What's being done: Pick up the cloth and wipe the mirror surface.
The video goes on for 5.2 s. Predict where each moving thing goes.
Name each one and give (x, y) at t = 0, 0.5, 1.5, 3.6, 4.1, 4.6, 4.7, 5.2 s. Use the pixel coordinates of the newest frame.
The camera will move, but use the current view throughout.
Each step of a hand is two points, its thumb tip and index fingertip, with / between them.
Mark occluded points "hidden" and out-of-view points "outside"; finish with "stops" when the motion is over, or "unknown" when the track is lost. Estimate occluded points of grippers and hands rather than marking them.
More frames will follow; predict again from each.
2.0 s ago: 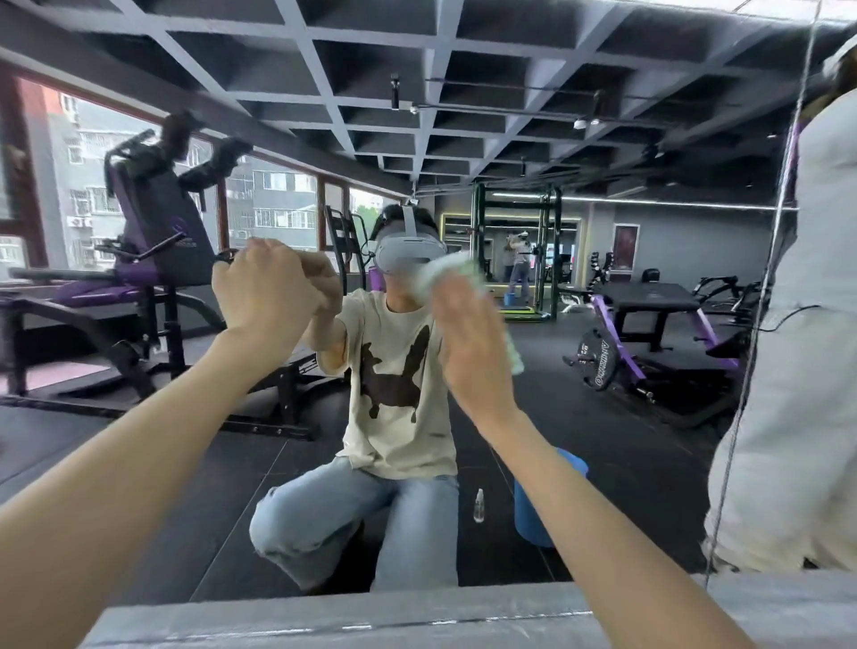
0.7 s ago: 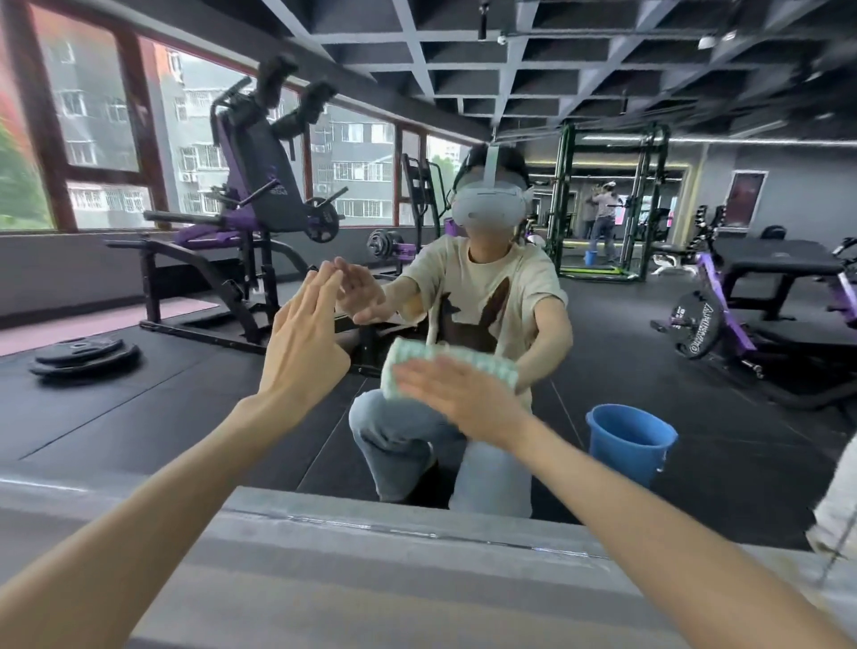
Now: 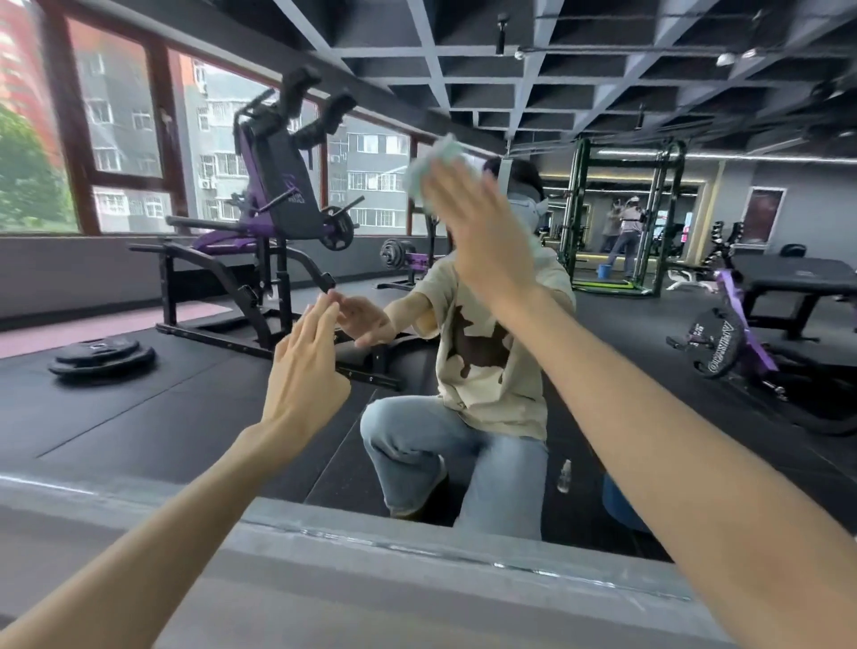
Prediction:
green and white cleaning cloth: (450, 187) (435, 322) (438, 384) (680, 408) (663, 329) (722, 342) (734, 344) (796, 357)
left hand: (319, 374)/(331, 298) (296, 362)/(307, 284) (321, 365)/(336, 289) (488, 397)/(494, 351) (512, 416)/(529, 371) (521, 414)/(542, 376) (537, 407)/(553, 374) (598, 390)/(597, 353)
right hand: (489, 214)/(428, 168) (443, 331)/(391, 320) (447, 400)/(405, 388) (659, 411)/(698, 384) (637, 356)/(673, 318) unknown

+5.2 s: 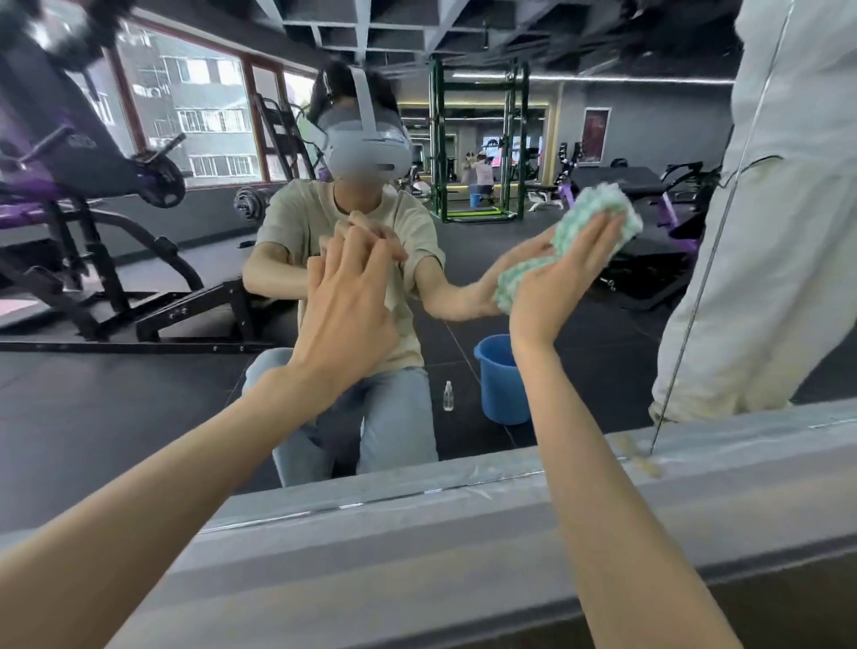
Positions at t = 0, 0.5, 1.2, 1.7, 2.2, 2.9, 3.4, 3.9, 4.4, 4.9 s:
green and white cleaning cloth: (576, 241) (600, 293) (452, 120) (446, 429) (419, 383) outside hidden hidden hidden hidden
left hand: (380, 305)/(390, 266) (389, 306)/(411, 264) (336, 278)/(355, 243) (320, 369)/(336, 334) (248, 365)/(268, 325) outside unknown
right hand: (565, 267)/(613, 215) (598, 304)/(644, 276) (456, 164)/(441, 89) (460, 461)/(409, 447) (427, 400)/(379, 403) outside unknown

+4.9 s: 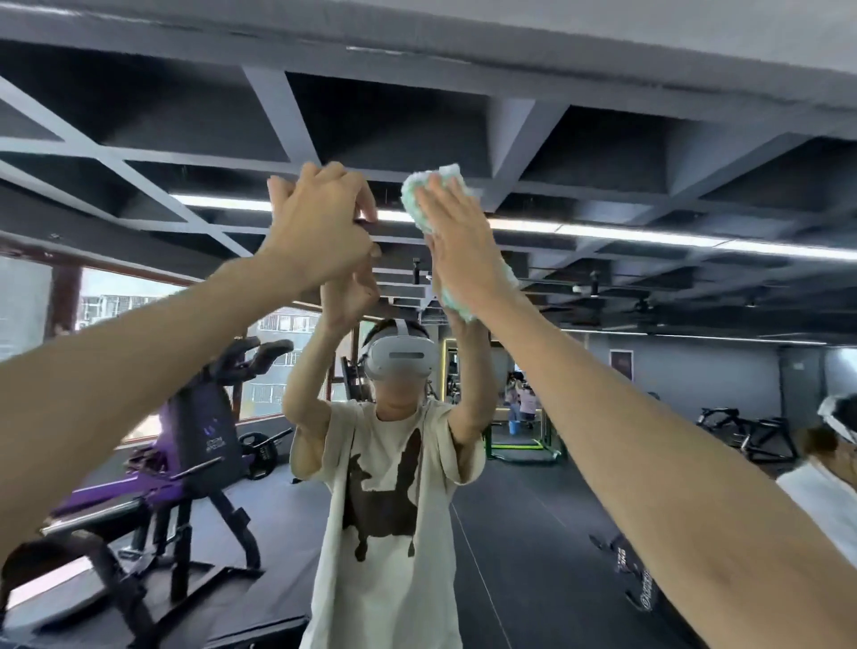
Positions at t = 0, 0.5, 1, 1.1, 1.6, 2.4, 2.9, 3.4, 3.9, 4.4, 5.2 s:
green and white cleaning cloth: (447, 225) (379, 190) (333, 147) (288, 136) (200, 132) (2, 235) (49, 190) (35, 181) outside outside (170, 85)
left hand: (352, 234)/(369, 214) (240, 223)/(263, 188) (73, 192)/(104, 151) (58, 196)/(89, 155) (10, 172)/(50, 132) outside outside outside outside outside outside
right hand: (456, 236)/(421, 180) (392, 194)/(349, 139) (343, 149)/(331, 90) (289, 147)/(269, 78) (200, 135)/(156, 85) (31, 249)/outside (64, 199)/(4, 136) outside/(21, 125) outside outside (161, 83)/(154, 13)

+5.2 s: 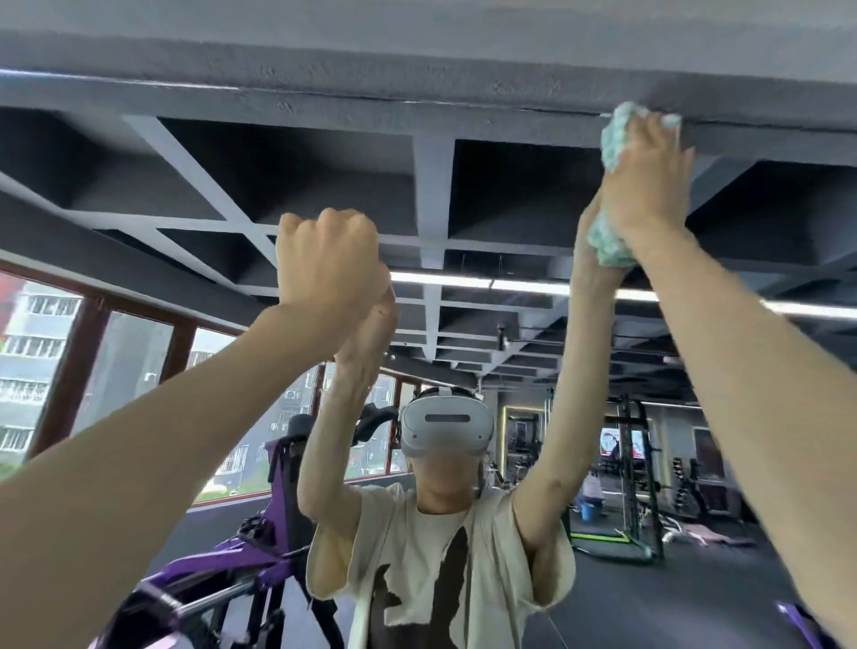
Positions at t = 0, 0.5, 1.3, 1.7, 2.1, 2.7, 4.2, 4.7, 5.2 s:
green and white cleaning cloth: (632, 174) (641, 225) (625, 330) (644, 373) (487, 475) (528, 349) (277, 306) (434, 330) (370, 217)
left hand: (345, 251)/(353, 251) (361, 252)/(351, 251) (438, 302)/(436, 268) (491, 328)/(507, 295) (417, 371)/(423, 342) (305, 399)/(339, 353) (302, 350)/(263, 279) (401, 398)/(436, 322) (361, 256)/(375, 193)
right hand: (633, 172)/(646, 108) (640, 231)/(650, 171) (622, 350)/(605, 285) (649, 391)/(613, 344) (502, 504)/(440, 454) (534, 376)/(499, 305) (489, 327)/(475, 304) (494, 320)/(485, 286) (539, 252)/(538, 220)

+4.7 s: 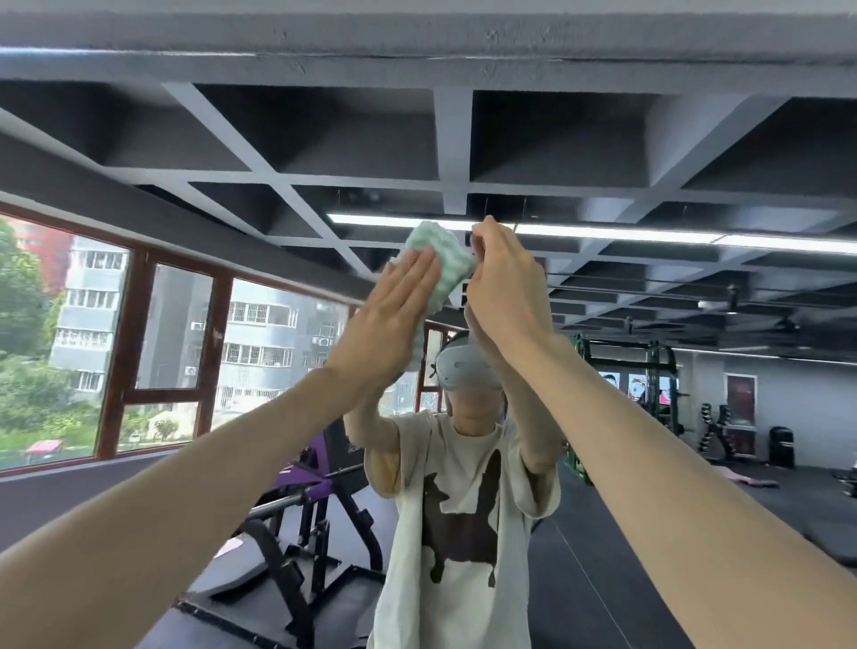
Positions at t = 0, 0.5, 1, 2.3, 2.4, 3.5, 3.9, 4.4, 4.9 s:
green and white cleaning cloth: (431, 270) (377, 173) (415, 149) (463, 113) (509, 134) (484, 184) (535, 215) (674, 159) (501, 128)
left hand: (406, 327)/(431, 263) (370, 208)/(380, 150) (423, 178)/(430, 131) (463, 140)/(464, 82) (499, 164)/(518, 107) (500, 219)/(492, 160) (513, 199)/(515, 149) (449, 173)/(484, 163) (365, 158)/(402, 157)
right hand: (481, 261)/(474, 232) (517, 201)/(520, 171) (536, 207)/(540, 161) (590, 217)/(588, 180) (595, 218)/(591, 179) (660, 242)/(648, 207) (516, 213)/(549, 169) (654, 145)/(687, 105) (492, 130)/(488, 76)

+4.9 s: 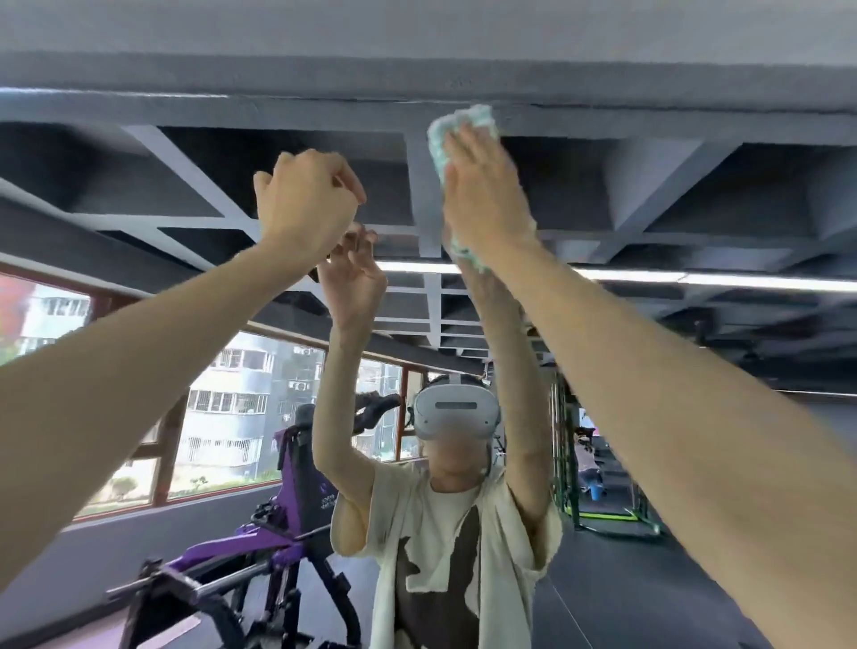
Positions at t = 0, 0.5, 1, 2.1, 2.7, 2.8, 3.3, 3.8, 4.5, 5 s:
green and white cleaning cloth: (467, 167) (261, 219) (210, 173) (158, 144) outside (24, 216) (224, 238) (307, 322) (337, 365) (306, 351)
left hand: (319, 196)/(361, 195) (119, 203)/(182, 195) (15, 170)/(70, 172) outside outside outside outside (100, 339)/(134, 330) (170, 378)/(214, 373) (169, 379)/(217, 380)
right hand: (458, 169)/(451, 116) (262, 226)/(212, 183) (212, 180)/(176, 124) (154, 144)/(132, 81) outside (30, 210)/outside (235, 245)/(209, 187) (328, 341)/(291, 280) (366, 401)/(317, 329) (329, 378)/(277, 328)

